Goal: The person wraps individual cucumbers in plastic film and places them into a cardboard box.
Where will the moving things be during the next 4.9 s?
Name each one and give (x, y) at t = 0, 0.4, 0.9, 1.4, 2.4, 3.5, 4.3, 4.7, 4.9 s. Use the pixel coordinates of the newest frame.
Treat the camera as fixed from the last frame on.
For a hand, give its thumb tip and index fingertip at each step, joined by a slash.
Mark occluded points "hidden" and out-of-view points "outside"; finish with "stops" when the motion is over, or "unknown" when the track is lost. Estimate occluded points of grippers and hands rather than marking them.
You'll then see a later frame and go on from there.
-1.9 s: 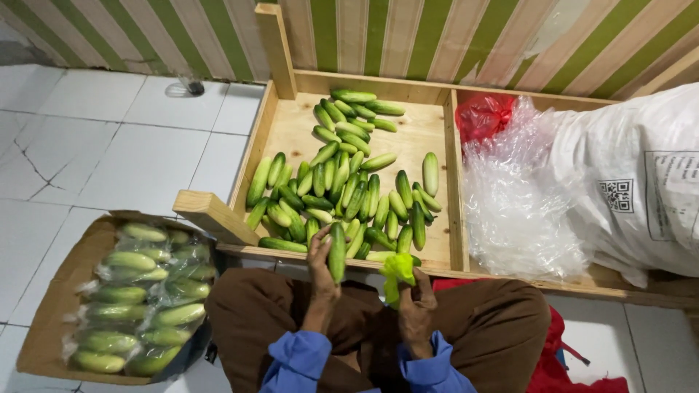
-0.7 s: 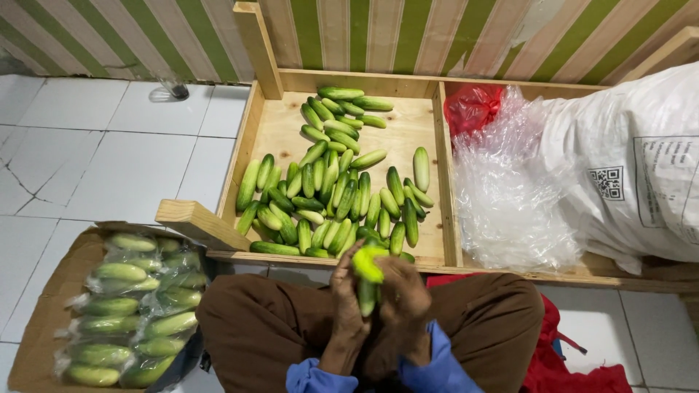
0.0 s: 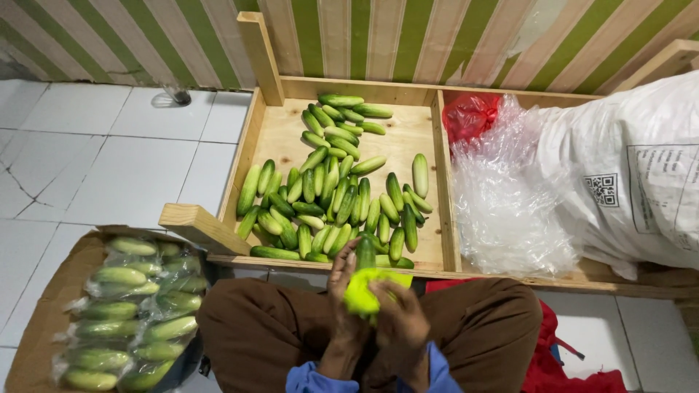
dark green cucumber: (366, 273) (373, 296) (369, 272) (379, 263) (345, 243) (454, 216) (451, 214) (413, 205) (381, 208)
neon yellow cloth: (369, 290) (374, 253) (355, 316) (383, 236) (371, 322) hidden hidden (384, 325) (384, 325)
small clear plastic bag: hidden hidden hidden hidden hidden hidden (508, 190) (452, 203) (410, 207)
left hand: (352, 261)/(358, 242) (366, 270)/(364, 250) (357, 263)/(363, 253) (376, 273)/(362, 242) (334, 230)/(346, 235) (465, 210)/(457, 212) (459, 206)/(456, 206) (418, 196)/(423, 191) (381, 196)/(390, 192)
right hand: (384, 320)/(391, 310) (392, 255)/(386, 240) (361, 323)/(358, 308) (398, 312)/(395, 294) (383, 279)/(386, 280) (480, 192)/(488, 169) (503, 199)/(501, 195) (457, 223)/(454, 225) (427, 242)/(422, 244)

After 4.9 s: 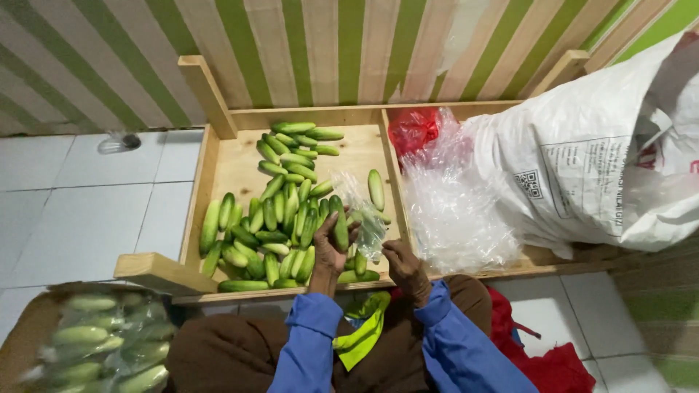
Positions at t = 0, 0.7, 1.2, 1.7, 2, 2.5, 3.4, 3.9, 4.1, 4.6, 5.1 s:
dark green cucumber: (339, 224) (324, 243) (347, 251) (361, 249) (354, 255) (344, 248) (344, 244) (328, 239) (324, 233) (325, 239) (321, 245)
small clear plastic bag: (365, 218) (325, 238) (316, 225) (302, 240) (297, 235) (308, 234) (315, 246) (316, 249) (315, 244) (318, 244) (320, 247)
left hand: (337, 212)/(346, 207) (331, 244)/(323, 234) (303, 245)/(305, 238) (306, 251)/(307, 247) (292, 247)/(295, 237) (303, 264)/(307, 259) (306, 248)/(303, 249) (313, 233)/(305, 241) (305, 231)/(305, 239) (309, 227)/(306, 240) (319, 227)/(320, 226)
right hand: (385, 249)/(381, 252) (321, 243)/(330, 240) (361, 238)/(347, 237) (349, 238)/(350, 236) (338, 256)/(346, 251) (327, 255)/(333, 246) (328, 242)/(337, 242) (325, 246)/(330, 220) (326, 243)/(331, 219) (326, 249)/(325, 232) (328, 256)/(320, 236)

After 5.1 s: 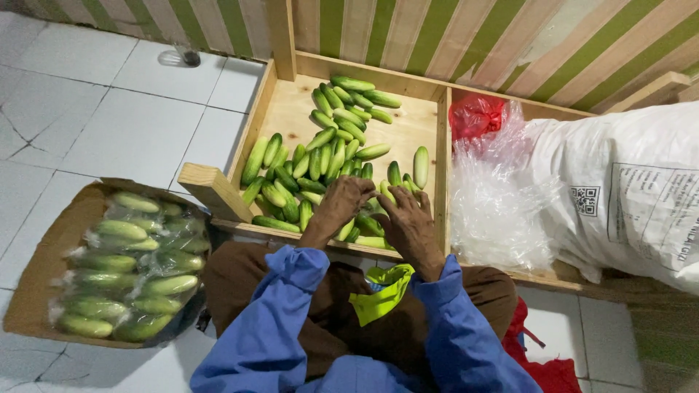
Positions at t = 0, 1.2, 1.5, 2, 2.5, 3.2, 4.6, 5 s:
dark green cucumber: (371, 205) (354, 222) (357, 217) (364, 223) (368, 219) (365, 214) (376, 220) (361, 230)
small clear plastic bag: (370, 207) (359, 215) (363, 211) (367, 216) (368, 215) (365, 211) (378, 215) (363, 226)
left hand: (373, 188)/(373, 187) (368, 191)/(369, 196) (361, 191)/(369, 198) (362, 193)/(375, 205) (375, 205)/(371, 192) (374, 192)/(370, 194) (381, 200)/(387, 194) (380, 208)/(379, 191)
right hand: (377, 217)/(376, 196) (383, 202)/(387, 185) (384, 201)/(384, 196) (391, 199)/(390, 197) (383, 198)/(384, 194) (375, 203)/(384, 178) (386, 203)/(389, 196) (375, 214)/(376, 202)

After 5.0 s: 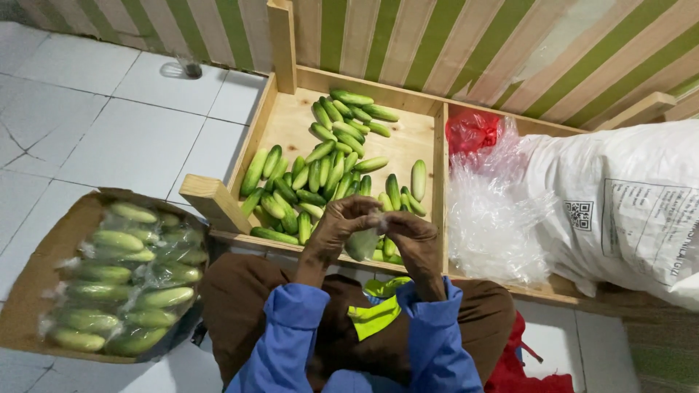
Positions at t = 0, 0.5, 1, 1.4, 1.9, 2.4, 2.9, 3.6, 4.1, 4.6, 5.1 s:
dark green cucumber: (363, 241) (360, 251) (353, 256) (354, 244) (358, 244) (370, 222) (354, 242) (351, 237) stops
small clear plastic bag: (365, 237) (362, 245) (355, 251) (358, 238) (361, 240) (370, 221) (353, 250) (351, 237) (348, 238) (348, 236) (349, 232)
left hand: (382, 220)/(380, 203) (379, 226)/(378, 228) (372, 226)/(373, 224) (363, 216)/(364, 217) (380, 220)/(379, 222) (350, 212)/(360, 220) (348, 247)/(353, 253) (347, 246)/(343, 251) (343, 231)/(353, 222) (350, 222)/(349, 218) (346, 216)/(347, 211)
right hand: (377, 226)/(378, 213) (371, 230)/(372, 223) (370, 227)/(372, 221) (381, 223)/(386, 207) (377, 222)/(380, 213) (372, 201)/(376, 194) (362, 274)/(361, 271) (356, 257)/(352, 253) (351, 228)/(350, 224) (353, 220)/(354, 220) (349, 222)/(351, 215)

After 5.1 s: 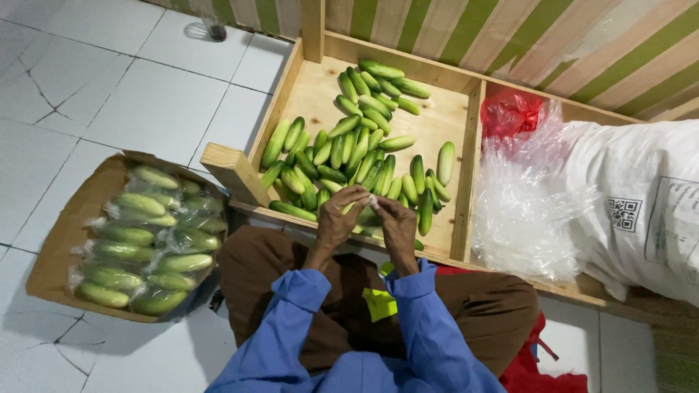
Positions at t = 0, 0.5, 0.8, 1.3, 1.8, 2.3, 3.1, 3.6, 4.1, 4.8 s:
dark green cucumber: (368, 218) (371, 221) (366, 219) (358, 217) (351, 219) (350, 223) (328, 217) (234, 233) (176, 264) (135, 262)
small clear plastic bag: (369, 214) (372, 216) (366, 214) (358, 212) (351, 215) (350, 219) (326, 216) (233, 232) (170, 265) (131, 261)
left hand: (367, 197)/(368, 192) (372, 212)/(375, 203) (363, 204)/(365, 200) (351, 199)/(351, 202) (349, 201)/(355, 203) (348, 201)/(346, 205) (317, 199)/(320, 197) (210, 223)/(215, 227) (147, 261)/(154, 272) (108, 259)/(121, 264)
right hand: (370, 204)/(372, 196) (369, 210)/(369, 213) (367, 213)/(365, 208) (362, 208)/(362, 196) (354, 208)/(353, 198) (357, 203)/(355, 198) (336, 198)/(331, 187) (246, 252)/(260, 193) (230, 279)/(231, 241) (154, 279)/(172, 249)

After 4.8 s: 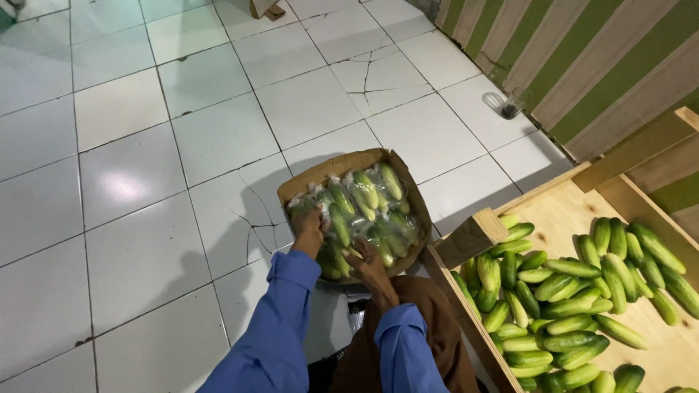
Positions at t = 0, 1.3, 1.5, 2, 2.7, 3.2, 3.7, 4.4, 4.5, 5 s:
dark green cucumber: (340, 226) (325, 210) stops
small clear plastic bag: (339, 224) (325, 209) stops
left hand: (317, 204)/(321, 214) (310, 190)/(311, 194) (310, 191)/(309, 195) (310, 189)/(307, 189) (433, 269)/(430, 267) (516, 344)/(525, 340) (535, 351)/(555, 337) (536, 350)/(548, 341) (536, 351)/(545, 342) (545, 355)/(545, 352)
right hand: (342, 249)/(360, 236) (338, 248)/(347, 241) (338, 247)/(348, 242) (363, 241)/(361, 235) (465, 303)/(427, 279) (526, 357)/(529, 349) (540, 345)/(547, 318) (543, 346)/(554, 328) (547, 352)/(558, 336) outside/(588, 385)

